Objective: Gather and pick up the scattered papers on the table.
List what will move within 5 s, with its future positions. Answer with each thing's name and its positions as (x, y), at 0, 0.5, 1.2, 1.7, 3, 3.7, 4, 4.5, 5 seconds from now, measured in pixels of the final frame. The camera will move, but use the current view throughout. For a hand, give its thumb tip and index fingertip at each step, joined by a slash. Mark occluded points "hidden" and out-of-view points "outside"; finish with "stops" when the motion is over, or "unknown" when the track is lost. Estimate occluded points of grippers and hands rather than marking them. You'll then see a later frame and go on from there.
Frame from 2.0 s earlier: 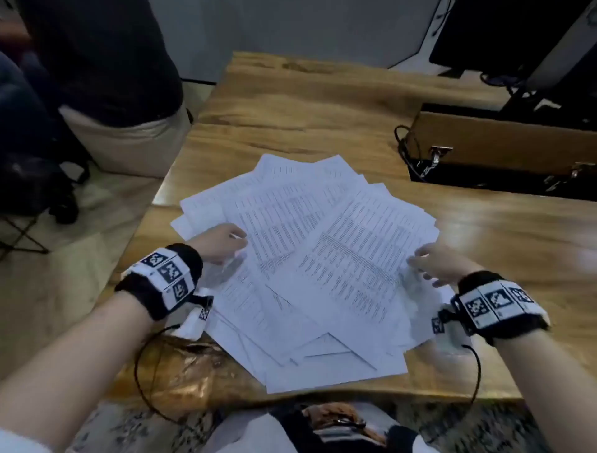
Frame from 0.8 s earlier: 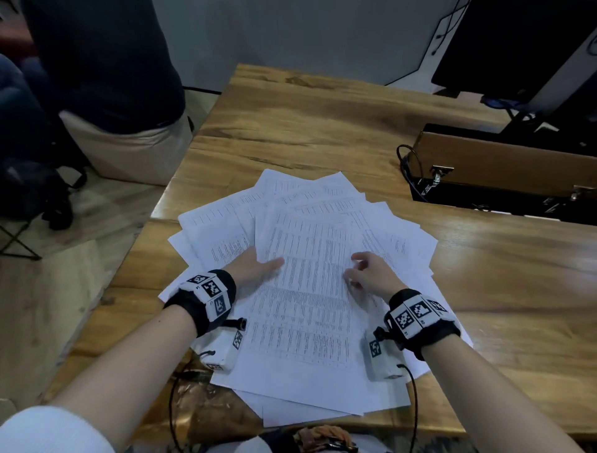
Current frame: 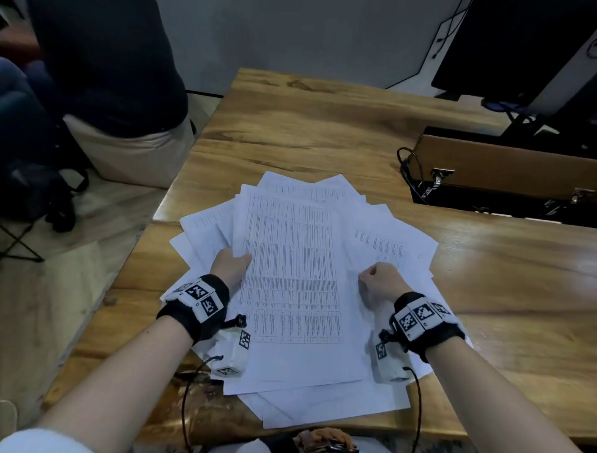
stack of printed white papers: (298, 291) (292, 286) (292, 290) (289, 282) (295, 292) (304, 296) (302, 296) (301, 288) (313, 287)
left hand: (249, 255)/(256, 257) (232, 244)/(233, 244) (229, 251)/(234, 249) (231, 245)/(230, 241) (242, 252)/(236, 238) (269, 263)/(252, 244) (269, 270)/(255, 251) (261, 261)/(256, 254) (277, 265)/(277, 260)
right hand: (362, 275)/(364, 285) (378, 277)/(383, 277) (362, 266)/(371, 274) (355, 301)/(352, 275) (353, 264)/(354, 256) (359, 251)/(358, 245) (352, 247)/(351, 255) (378, 275)/(382, 275) (377, 263)/(376, 261)

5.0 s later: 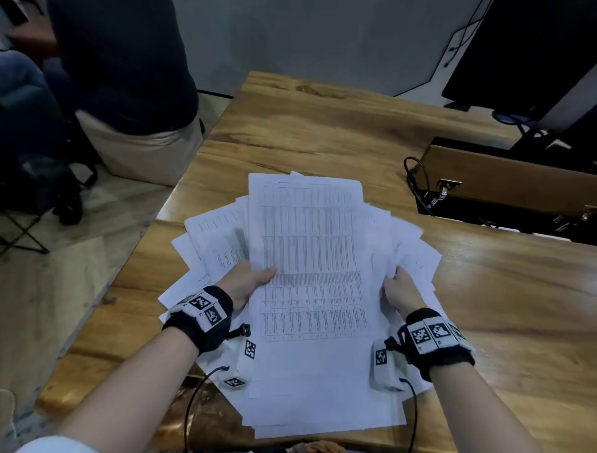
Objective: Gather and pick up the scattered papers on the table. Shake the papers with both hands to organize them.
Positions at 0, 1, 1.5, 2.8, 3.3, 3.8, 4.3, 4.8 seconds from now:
stack of printed white papers: (312, 294) (326, 292) (324, 294) (321, 294) (348, 150) (342, 179) (345, 175) (335, 180)
left hand: (277, 271)/(278, 266) (235, 251)/(227, 242) (236, 206)/(223, 217) (297, 261)/(284, 260) (288, 170)/(288, 162) (305, 152)/(285, 123) (300, 49)/(297, 62) (289, 165)/(285, 150)
right hand: (379, 273)/(378, 271) (377, 288)/(374, 276) (372, 287)/(366, 277) (353, 288)/(356, 270) (389, 192)/(406, 169) (397, 169)/(418, 142) (432, 89)/(441, 69) (386, 171)/(397, 159)

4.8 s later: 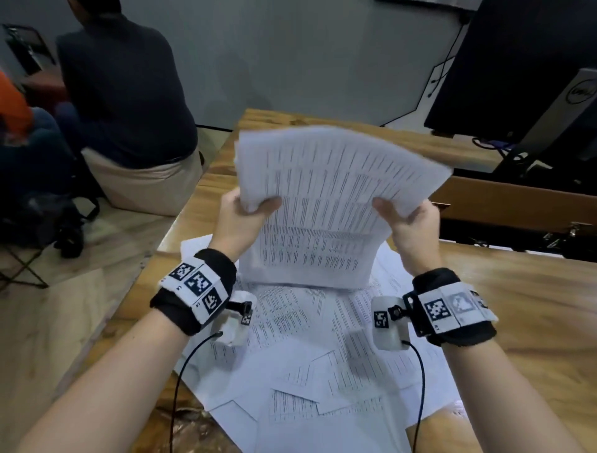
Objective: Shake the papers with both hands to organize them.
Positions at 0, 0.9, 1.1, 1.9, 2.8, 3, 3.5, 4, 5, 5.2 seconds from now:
stack of printed white papers: (325, 210) (272, 298) (276, 297) (294, 297) (294, 305) (295, 305) (282, 308) (284, 313) (315, 303) (315, 303)
left hand: (281, 198)/(277, 185) (209, 288)/(206, 289) (223, 282)/(223, 286) (254, 286)/(241, 276) (252, 289)/(251, 287) (254, 295)/(256, 289) (231, 290)/(224, 283) (236, 293)/(236, 285) (233, 267)/(221, 258) (243, 290)/(246, 286)
right hand: (372, 200)/(381, 190) (347, 299)/(347, 293) (332, 311)/(338, 303) (331, 300)/(335, 277) (352, 294)/(343, 307) (353, 287)/(342, 296) (381, 294)/(401, 284) (386, 304)/(391, 294) (363, 315)/(357, 306) (364, 307)/(359, 301)

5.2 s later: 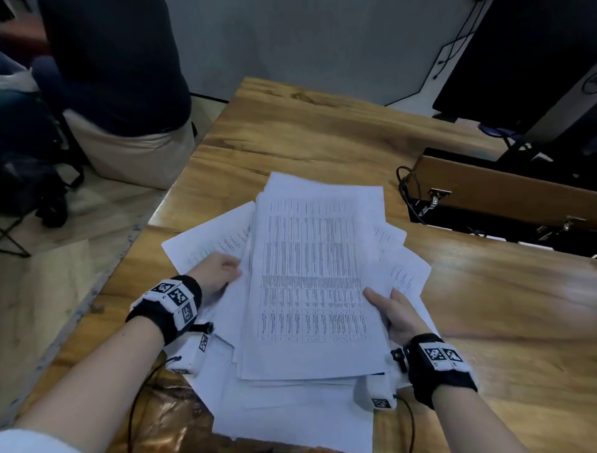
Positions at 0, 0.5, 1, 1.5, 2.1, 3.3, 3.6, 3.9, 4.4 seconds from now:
stack of printed white papers: (312, 285) (298, 301) (301, 298) (317, 255) (342, 180) (325, 217) (278, 296) (284, 312) (283, 293)
left hand: (239, 269)/(242, 266) (252, 282)/(253, 278) (262, 254)/(253, 269) (277, 263)/(274, 249) (292, 186)/(280, 167) (279, 195)/(280, 188) (233, 259)/(221, 263) (251, 276)/(249, 282) (242, 264)/(227, 263)
right hand: (362, 292)/(357, 285) (350, 303)/(349, 304) (341, 303)/(347, 286) (362, 269)/(369, 250) (390, 203)/(403, 181) (371, 213)/(376, 205) (373, 314)/(387, 312) (361, 308)/(365, 311) (347, 286)/(342, 305)

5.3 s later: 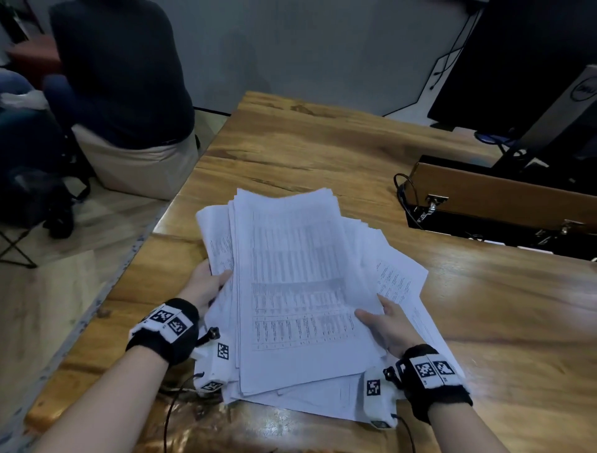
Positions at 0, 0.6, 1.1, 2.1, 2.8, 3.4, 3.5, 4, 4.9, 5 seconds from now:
stack of printed white papers: (298, 294) (300, 292) (299, 295) (312, 301) (306, 297) (320, 205) (325, 178) (337, 195) (336, 200) (334, 201)
left hand: (236, 269)/(238, 261) (256, 270)/(252, 262) (258, 269)/(251, 267) (264, 273)/(253, 263) (264, 271)/(256, 249) (270, 235)/(265, 216) (269, 216)/(262, 201) (297, 189)/(265, 155) (299, 156)/(286, 140) (302, 156)/(287, 140)
right hand: (356, 314)/(354, 301) (389, 295)/(395, 291) (378, 280)/(371, 276) (374, 301)/(374, 304) (346, 289)/(351, 297) (367, 252)/(373, 238) (369, 237)/(378, 217) (380, 207)/(385, 189) (379, 194)/(395, 176) (376, 194)/(391, 175)

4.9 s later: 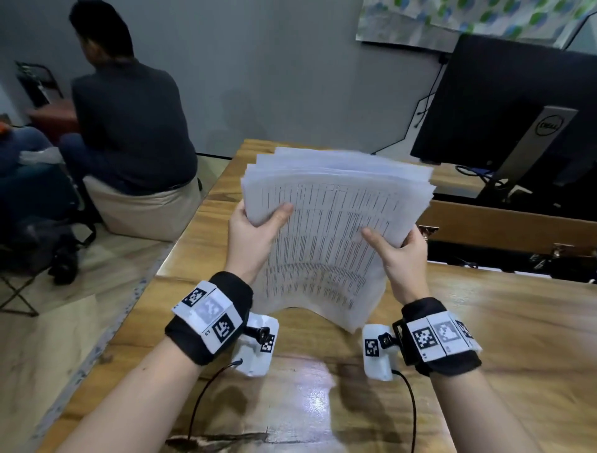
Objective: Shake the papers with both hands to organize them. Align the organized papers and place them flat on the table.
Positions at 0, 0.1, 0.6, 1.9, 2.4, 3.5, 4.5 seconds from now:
stack of printed white papers: (325, 238) (323, 239) (326, 242) (315, 216) (334, 235) (317, 281) (317, 282)
left hand: (289, 202)/(277, 188) (291, 202)/(277, 189) (280, 148)/(278, 155) (271, 217)/(274, 219) (264, 244)/(255, 233) (257, 247)/(236, 223) (259, 282)/(255, 263)
right hand: (364, 231)/(377, 214) (361, 231)/(374, 213) (399, 169)/(401, 165) (367, 272)/(366, 257) (389, 266)/(393, 250) (412, 250)/(423, 258) (384, 285)/(395, 264)

